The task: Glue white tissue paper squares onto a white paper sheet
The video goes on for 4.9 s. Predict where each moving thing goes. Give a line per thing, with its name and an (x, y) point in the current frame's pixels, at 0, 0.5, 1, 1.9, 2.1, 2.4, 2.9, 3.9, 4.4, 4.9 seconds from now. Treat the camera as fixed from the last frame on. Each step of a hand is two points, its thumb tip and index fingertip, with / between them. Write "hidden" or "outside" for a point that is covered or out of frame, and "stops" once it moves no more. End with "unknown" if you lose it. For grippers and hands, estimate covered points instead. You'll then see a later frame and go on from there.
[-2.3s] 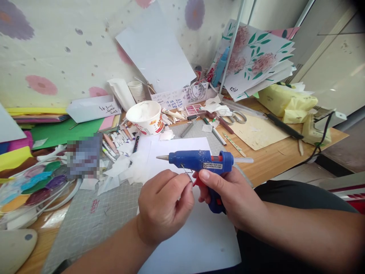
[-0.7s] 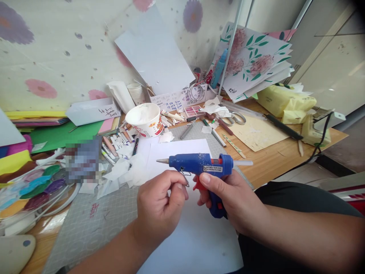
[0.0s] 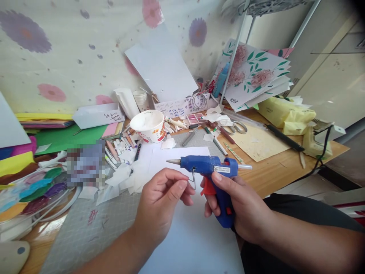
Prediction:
blue hot glue gun: (213, 170) (214, 168) (211, 169) (206, 176) (208, 174) (210, 175) (211, 177) (214, 168) (274, 155) (362, 189)
white paper sheet: (191, 228) (191, 228) (191, 228) (191, 228) (191, 228) (191, 228) (191, 228) (191, 228) (186, 228) (206, 232)
left hand: (184, 180)/(186, 183) (187, 180)/(187, 178) (182, 180)/(183, 183) (178, 191)/(176, 187) (181, 188)/(178, 185) (183, 186)/(179, 186) (181, 189)/(178, 189) (197, 188)/(194, 188) outside/(164, 233) outside/(192, 258)
right hand: (213, 173)/(208, 192) (215, 165)/(211, 192) (213, 169)/(208, 194) (206, 180)/(199, 195) (209, 178)/(201, 192) (210, 179)/(202, 193) (211, 183)/(203, 194) (205, 180)/(209, 188) (264, 164)/(254, 169) (345, 197)/(307, 194)

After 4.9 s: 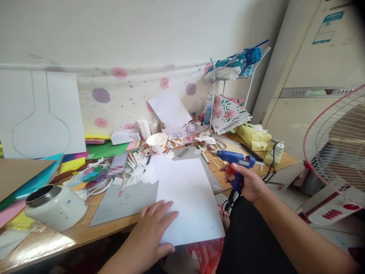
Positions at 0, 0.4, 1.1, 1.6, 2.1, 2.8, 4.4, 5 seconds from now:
blue hot glue gun: (238, 161) (242, 162) (239, 171) (224, 171) (215, 153) (192, 173) hidden (194, 178)
white paper sheet: (186, 198) (192, 199) (189, 194) (189, 188) (192, 189) (188, 183) stops
left hand: (167, 248)/(178, 215) (178, 221)/(181, 204) (176, 220)/(180, 199) (179, 214)/(183, 196) (191, 211)/(197, 197) (188, 197)/(189, 197) stops
right hand: (231, 164)/(226, 168) (232, 168)/(232, 169) (227, 178)/(228, 173) (215, 177)/(216, 174) (207, 162)/(209, 160) (189, 178)/(192, 178) unknown

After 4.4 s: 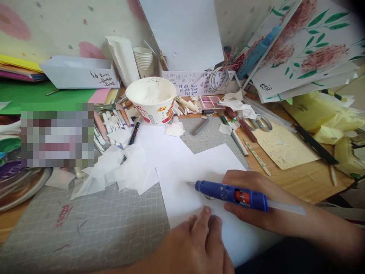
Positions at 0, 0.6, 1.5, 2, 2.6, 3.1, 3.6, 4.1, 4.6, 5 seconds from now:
blue hot glue gun: hidden (230, 194) (230, 194) (229, 193) (232, 191) (231, 190) (233, 195) (232, 201) (231, 201) (232, 203)

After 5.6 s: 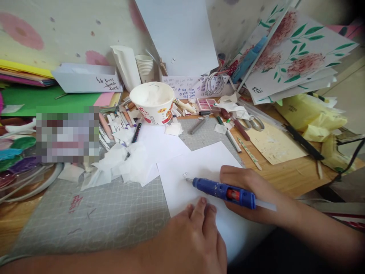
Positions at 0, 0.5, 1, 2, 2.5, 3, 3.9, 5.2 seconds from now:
blue hot glue gun: (224, 193) (224, 191) (224, 186) (224, 184) (224, 183) (225, 188) (226, 197) (225, 190)
right hand: (228, 199)/(233, 200) (230, 198)/(237, 201) (230, 192)/(236, 197) stops

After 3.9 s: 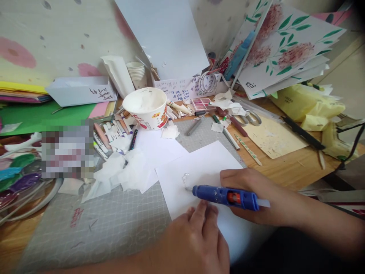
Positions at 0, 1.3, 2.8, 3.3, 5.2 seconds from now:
blue hot glue gun: (226, 197) (224, 190) hidden (224, 176) (301, 131)
left hand: (219, 238)/(216, 226) (219, 242)/(215, 226) (210, 235)/(213, 225) (218, 253)/(216, 226) (213, 226)/(222, 219)
right hand: (233, 207)/(237, 207) (232, 196)/(239, 199) unknown

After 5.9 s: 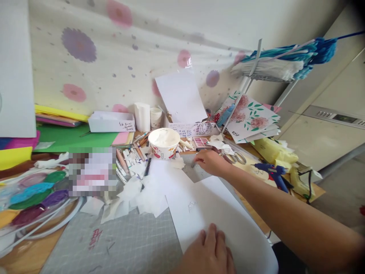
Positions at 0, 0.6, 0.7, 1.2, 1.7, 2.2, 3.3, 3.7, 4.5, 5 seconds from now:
white tissue paper square: hidden hidden hidden (147, 182) (176, 168) (180, 178) (162, 180) hidden hidden hidden
green patterned tweezers: (241, 184) (241, 184) (241, 184) (241, 184) (241, 184) (241, 184) (240, 172) (198, 163) (193, 173) (191, 175)
left hand: (227, 253)/(222, 245) (221, 252)/(222, 242) (221, 253)/(221, 242) (227, 266)/(225, 249) (210, 219)/(213, 219) (180, 178)/(176, 182) (163, 180)/(166, 178) (167, 183)/(167, 189) (185, 193)/(185, 199) (188, 198)/(188, 203)
right hand: (199, 161)/(195, 164) (177, 163)/(179, 161) (179, 163)/(180, 163) (162, 190)/(151, 189) (178, 173)/(180, 174) (196, 176)/(192, 175) (239, 169)/(234, 167) (192, 160)/(191, 165) (186, 173)/(189, 182) (184, 178)/(189, 185)

